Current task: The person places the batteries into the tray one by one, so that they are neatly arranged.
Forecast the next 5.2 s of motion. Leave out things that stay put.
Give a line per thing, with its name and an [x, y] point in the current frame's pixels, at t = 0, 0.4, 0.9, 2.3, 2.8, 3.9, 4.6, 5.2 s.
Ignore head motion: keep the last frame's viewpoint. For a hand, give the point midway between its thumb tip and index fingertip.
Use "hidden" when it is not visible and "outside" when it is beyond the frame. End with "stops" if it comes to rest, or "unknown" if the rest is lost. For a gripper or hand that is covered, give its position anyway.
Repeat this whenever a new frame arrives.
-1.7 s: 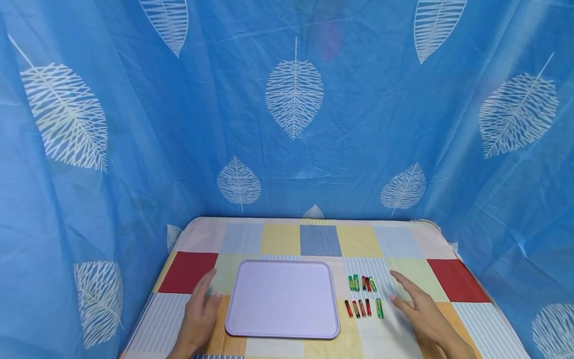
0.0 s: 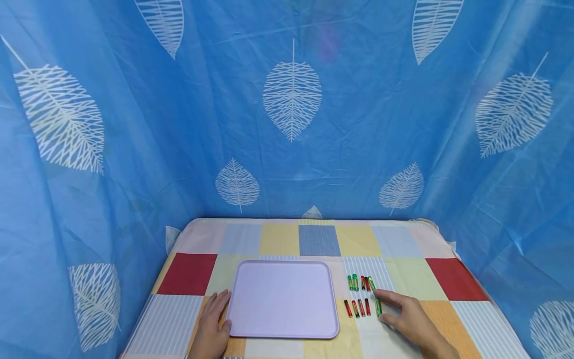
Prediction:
green AA battery: [378, 308] [378, 306] [365, 295] [301, 285] [279, 284] [244, 290] [235, 294] [233, 295]
right hand: [378, 307] [379, 307] [364, 296] [302, 286] [279, 284] [242, 291] [232, 296] [231, 296]

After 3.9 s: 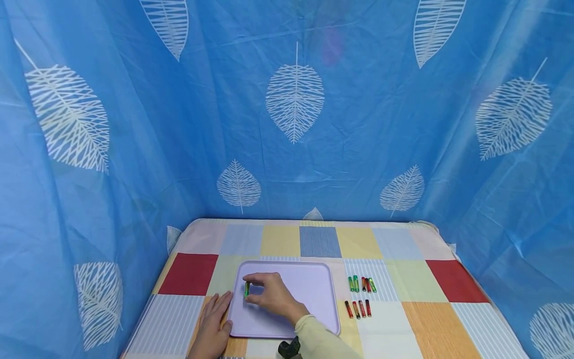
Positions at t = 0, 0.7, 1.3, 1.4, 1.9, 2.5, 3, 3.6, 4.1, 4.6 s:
green AA battery: [247, 290] [237, 294] stops
right hand: [244, 291] [234, 296] [233, 296] [235, 295] [250, 290] [278, 282] [305, 284] [330, 293] [351, 299] [369, 303]

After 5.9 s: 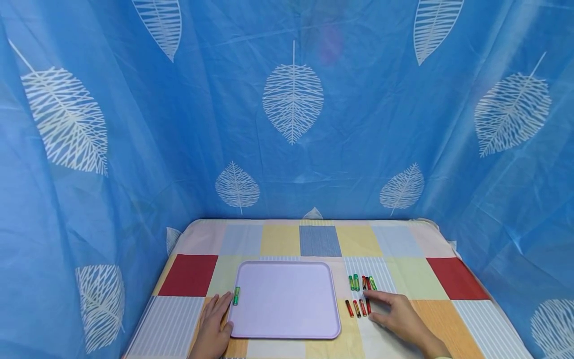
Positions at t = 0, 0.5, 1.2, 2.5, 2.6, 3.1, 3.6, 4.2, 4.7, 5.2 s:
red and black battery: [369, 306] [369, 305] [358, 298] [315, 286] [310, 287] [290, 286] [273, 287] [258, 290] [247, 294] [243, 295]
right hand: [368, 307] [369, 307] [358, 299] [315, 288] [311, 288] [290, 287] [273, 289] [257, 292] [246, 296] [241, 296]

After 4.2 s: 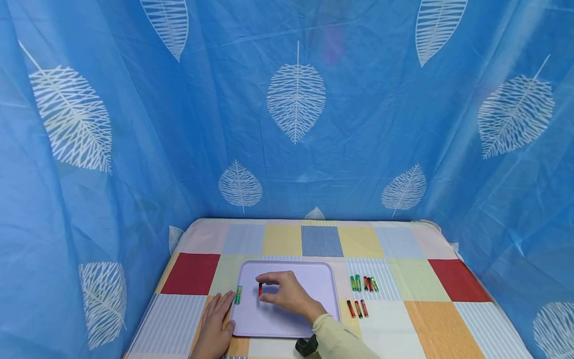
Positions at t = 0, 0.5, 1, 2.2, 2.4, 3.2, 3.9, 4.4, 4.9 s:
red and black battery: [260, 289] [249, 293] [245, 294] stops
right hand: [259, 291] [248, 294] [242, 295] [244, 293] [248, 292] [281, 287] [313, 296] [336, 299] [355, 301]

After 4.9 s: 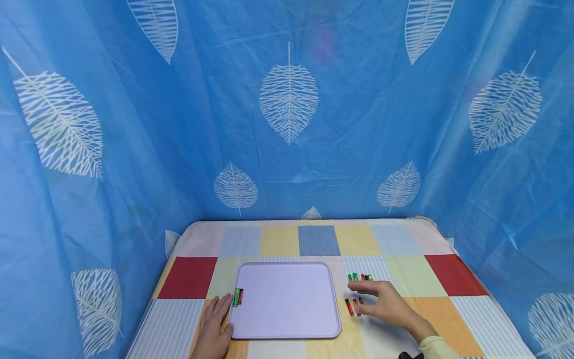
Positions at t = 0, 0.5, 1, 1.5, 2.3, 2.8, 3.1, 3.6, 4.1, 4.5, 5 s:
red and black battery: [361, 301] [361, 301] [362, 306] [362, 305] [358, 299] [341, 293] [328, 291] [310, 288] [287, 287] [270, 288] [255, 291]
right hand: [353, 299] [362, 303] [361, 305] [361, 305] [357, 300] [340, 293] [328, 291] [310, 288] [287, 287] [270, 289] [254, 292]

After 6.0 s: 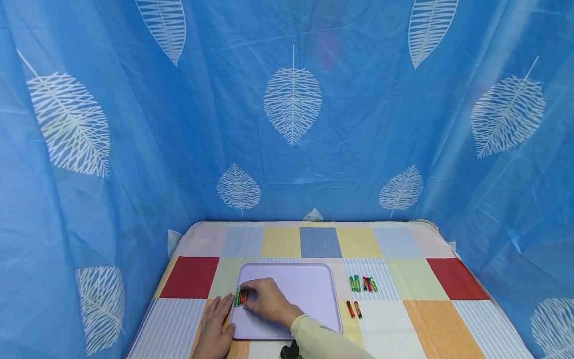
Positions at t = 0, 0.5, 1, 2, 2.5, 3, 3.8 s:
red and black battery: [358, 309] [358, 309] [358, 309] [358, 309] [358, 309] [358, 308] [349, 297]
right hand: [243, 298] [248, 297] [272, 293] [332, 299] [353, 305] [357, 310] [349, 299]

